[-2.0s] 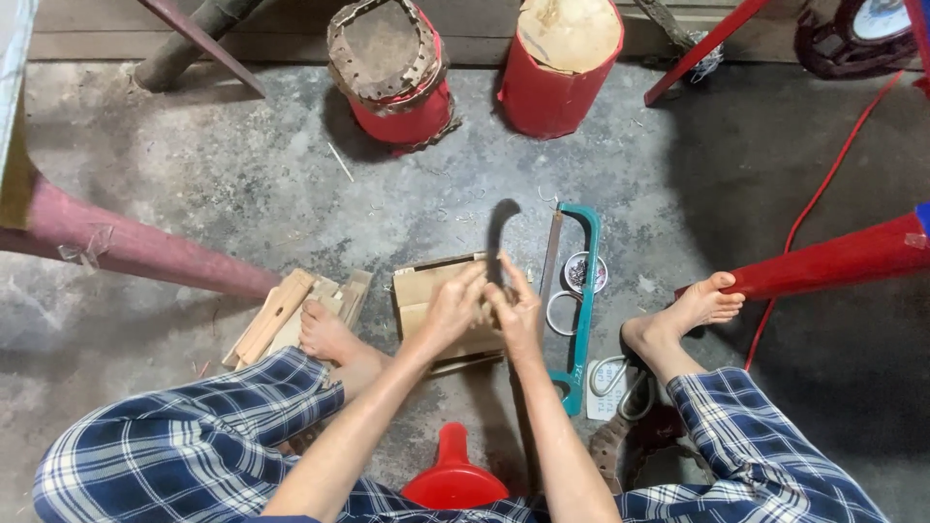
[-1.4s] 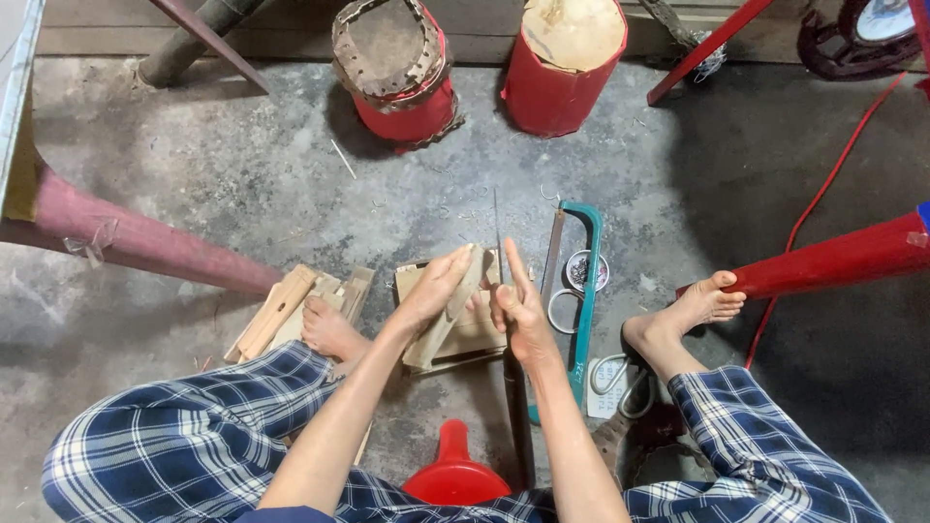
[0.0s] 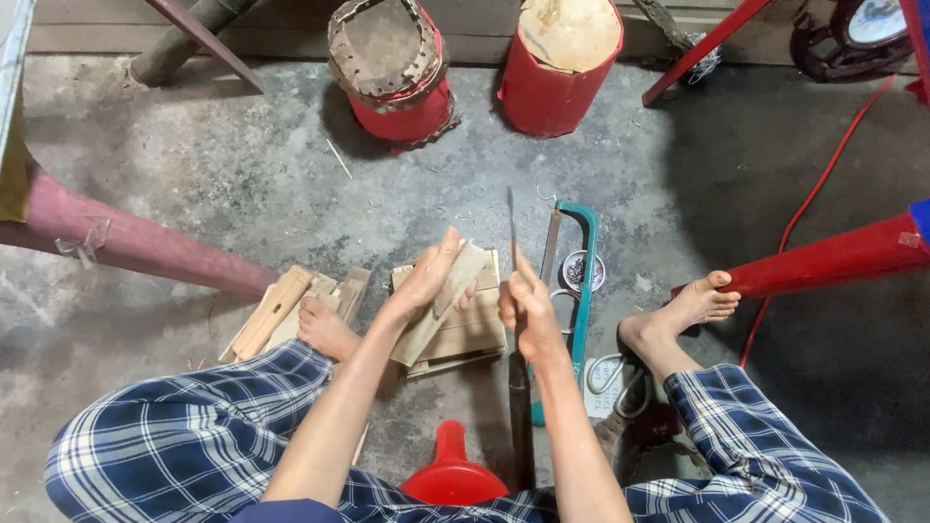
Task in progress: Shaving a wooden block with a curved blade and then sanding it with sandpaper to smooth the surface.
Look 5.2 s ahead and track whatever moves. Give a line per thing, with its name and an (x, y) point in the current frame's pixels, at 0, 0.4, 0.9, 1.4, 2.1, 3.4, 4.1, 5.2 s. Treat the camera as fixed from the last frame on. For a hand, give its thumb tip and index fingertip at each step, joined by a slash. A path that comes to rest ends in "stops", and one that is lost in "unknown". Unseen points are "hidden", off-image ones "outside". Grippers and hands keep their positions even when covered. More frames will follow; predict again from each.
curved blade knife: (514, 283) (486, 283) (480, 285) (480, 284) (501, 281) (485, 276) (476, 284) (509, 285)
pale flat wooden block: (440, 302) (438, 305) (432, 300) (448, 269) (447, 294) (468, 280) (463, 273) (438, 270)
left hand: (456, 226)/(475, 291) (466, 241)/(481, 282) (469, 255)/(466, 301) (484, 267)/(461, 294) (469, 226)/(478, 280) (481, 248)/(473, 293) (467, 246)/(468, 288) (399, 197)/(432, 218)
right hand: (511, 272)/(511, 242) (483, 288)/(490, 242) (480, 294)/(478, 247) (480, 291)/(473, 251) (498, 279)/(502, 243) (476, 282)/(487, 252) (472, 289)/(482, 243) (501, 273)/(503, 247)

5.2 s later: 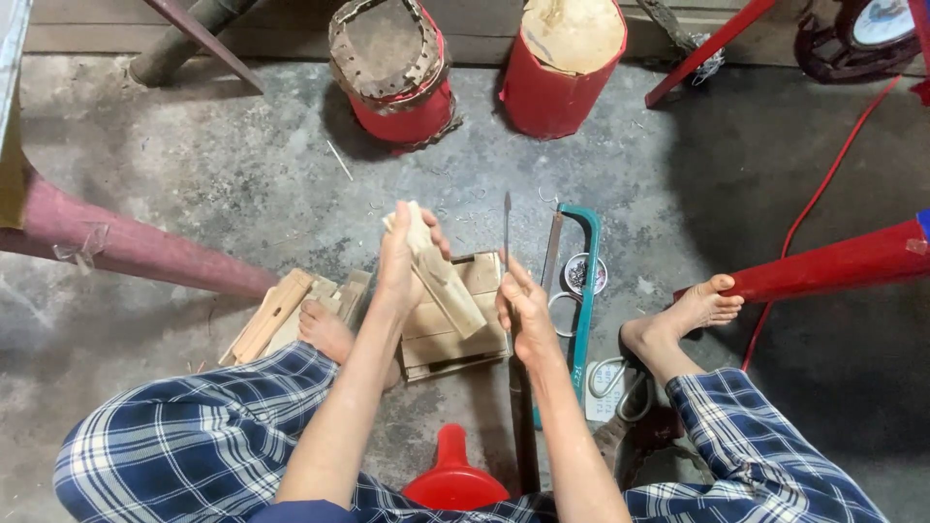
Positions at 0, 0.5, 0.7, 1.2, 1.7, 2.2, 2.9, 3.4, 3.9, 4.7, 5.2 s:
curved blade knife: (510, 288) (501, 289) (507, 288) (510, 287) (526, 286) (532, 289) (530, 289) (533, 285) (522, 275) (478, 281) (531, 271)
pale flat wooden block: (439, 273) (426, 240) (441, 230) (461, 225) (478, 206) (475, 205) (455, 232) (454, 247) (465, 247) (484, 255) (491, 258)
left hand: (400, 200)/(433, 221) (345, 197)/(387, 189) (382, 190)/(411, 181) (445, 214)/(429, 217) (440, 211)/(432, 213) (421, 223)/(420, 216) (410, 213)/(416, 198) (399, 224)/(431, 231) (458, 259)/(473, 238) (473, 267)/(489, 268) (478, 266)/(500, 251)
right hand: (502, 276)/(504, 249) (503, 282)/(483, 257) (513, 281)/(495, 260) (516, 290)/(502, 251) (538, 277)/(523, 242) (550, 279)/(528, 247) (544, 280)/(523, 261) (539, 281)/(518, 254) (510, 276)/(544, 230) (471, 294)/(497, 239) (522, 271)/(555, 231)

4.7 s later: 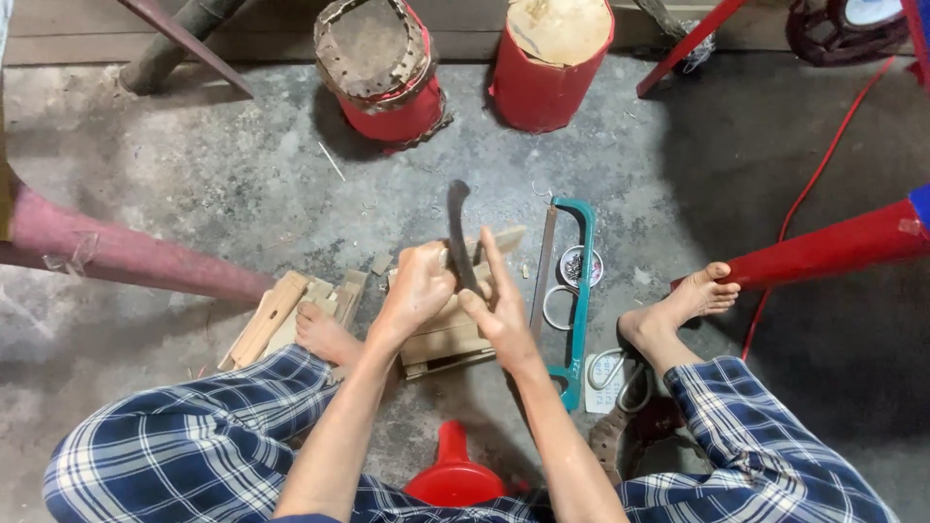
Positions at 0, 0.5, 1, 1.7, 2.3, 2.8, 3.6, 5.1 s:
curved blade knife: (468, 279) (521, 266) (495, 285) (585, 348) (582, 388) (619, 402) hidden hidden
pale flat wooden block: (472, 253) (479, 255) (418, 206) (454, 190) (465, 194) (471, 204) (446, 204) (475, 215)
teal hacksaw: (580, 307) (580, 307) (580, 307) (580, 307) (580, 307) (580, 307) (584, 318) (566, 369)
left hand: (461, 265)/(478, 265) (466, 264)/(487, 247) (397, 231)/(401, 199) (430, 210)/(425, 181) (442, 213)/(438, 184) (447, 221)/(445, 192) (424, 224)/(421, 197) (451, 234)/(454, 204)
right hand: (461, 292)/(486, 235) (512, 267)/(544, 226) (482, 287)/(521, 250) (574, 352)/(614, 339) (577, 398)/(615, 396) (595, 407)/(622, 404) (582, 339)/(578, 336) (598, 392)/(623, 415)

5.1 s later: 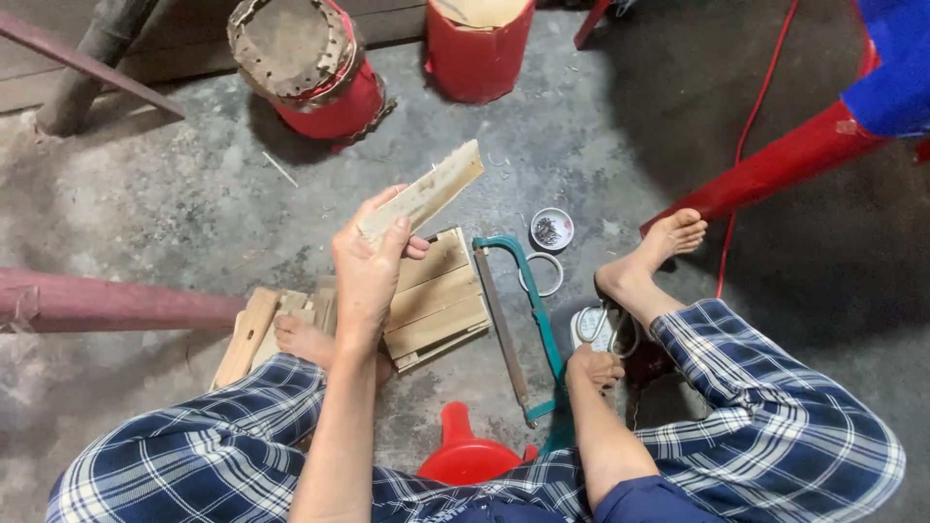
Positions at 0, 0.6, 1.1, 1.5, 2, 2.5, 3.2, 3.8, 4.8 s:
pale flat wooden block: (421, 195) (420, 196) (420, 200) (429, 196) (456, 223) (425, 234) stops
sandpaper sheet with white printed back: (591, 330) (590, 325) (592, 326) (590, 325) (472, 195) (420, 208) (415, 184) (443, 167) (427, 185)
left hand: (401, 218)/(399, 187) (403, 217)/(401, 187) (404, 219)/(402, 189) (409, 217)/(409, 186) (436, 218)/(450, 203) (425, 237)/(427, 212) (415, 259)/(413, 210) (431, 264)/(423, 209) (400, 243)/(416, 219)
right hand: (588, 347)/(615, 364) (573, 336)/(610, 352) (602, 351)/(616, 369) (606, 340)/(608, 334) (515, 236)/(497, 195) (428, 259)/(436, 207) (451, 212)/(418, 185) (468, 187)/(440, 156) (426, 221)/(421, 177)

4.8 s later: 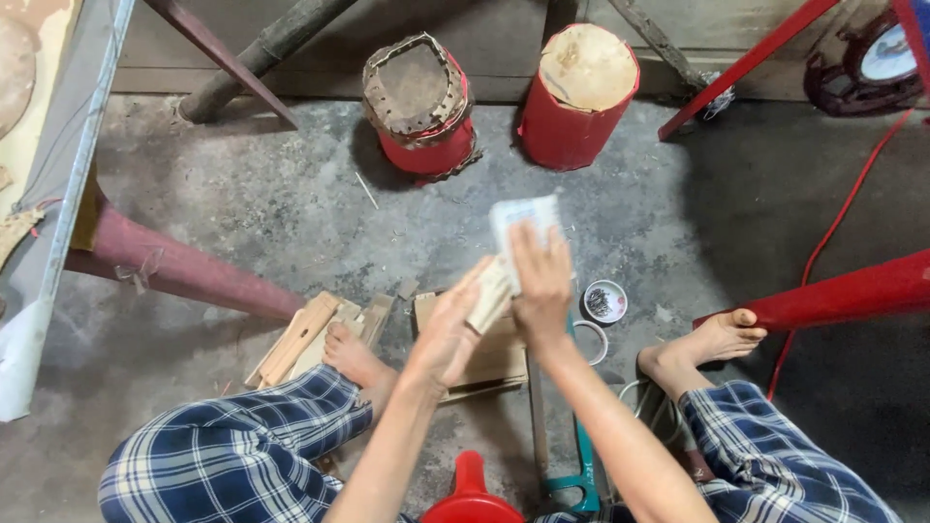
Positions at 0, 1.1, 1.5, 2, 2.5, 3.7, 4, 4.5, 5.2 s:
pale flat wooden block: (501, 279) (493, 246) (487, 250) (485, 254) (485, 266) (492, 272) (488, 259) (485, 266) (492, 272)
sandpaper sheet with white printed back: (526, 240) (485, 263) (476, 266) (482, 257) (510, 243) (510, 244) (488, 261) (513, 238) (506, 240)
left hand: (479, 284)/(494, 264) (463, 271)/(477, 251) (456, 268)/(472, 247) (454, 275)/(465, 258) (451, 273)/(468, 251) (465, 279)/(481, 259) (460, 273)/(472, 252) (480, 297)/(480, 255) (477, 296)/(491, 270)
right hand: (507, 269)/(511, 229) (478, 290)/(472, 257) (467, 298)/(463, 264) (483, 295)/(474, 261) (497, 278)/(492, 243) (508, 275)/(491, 248) (489, 294)/(465, 263) (531, 273)/(495, 242) (521, 274)/(491, 243)

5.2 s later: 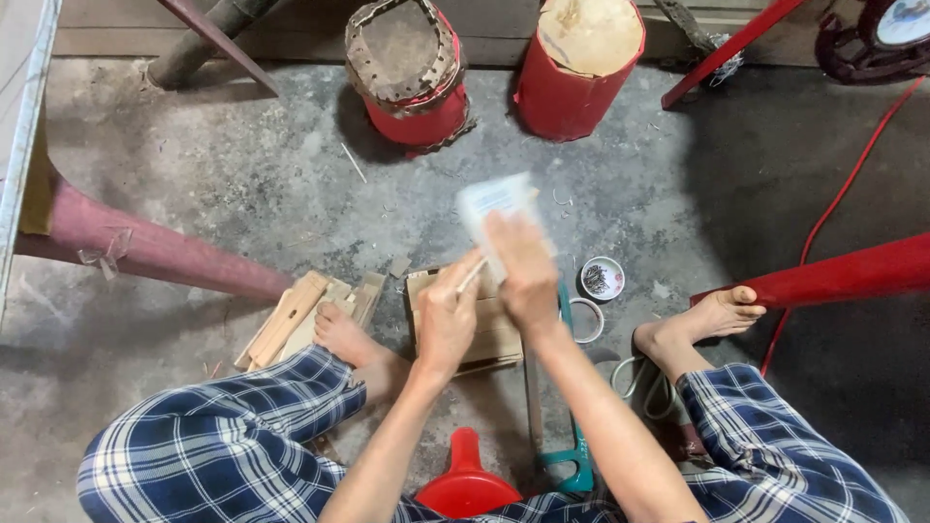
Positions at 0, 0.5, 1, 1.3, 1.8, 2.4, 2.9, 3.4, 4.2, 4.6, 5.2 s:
pale flat wooden block: (487, 254) (506, 252) (496, 233) (497, 238) (490, 254) (495, 245) (499, 261) (510, 247) (515, 265) (505, 256) (488, 254)
sandpaper sheet with white printed back: (501, 221) (540, 208) (461, 245) (467, 241) (503, 218) (479, 238) (546, 208) (578, 192) (581, 222) (543, 265) (532, 274)
left hand: (471, 280)/(486, 252) (488, 283)/(501, 257) (469, 287)/(472, 275) (468, 291)/(473, 278) (476, 279)/(483, 252) (465, 284)/(482, 275) (482, 278)/(491, 255) (470, 266)/(483, 246) (511, 298)/(504, 250) (500, 287)/(488, 243) (490, 282)/(477, 241)
right hand: (517, 256)/(485, 224) (543, 241)/(527, 203) (450, 292)/(442, 258) (466, 286)/(448, 259) (496, 253)/(495, 227) (477, 280)/(457, 247) (554, 236)/(537, 201) (590, 209)/(586, 201) (600, 212)/(652, 151) (521, 263)/(522, 246) (517, 243)/(519, 253)

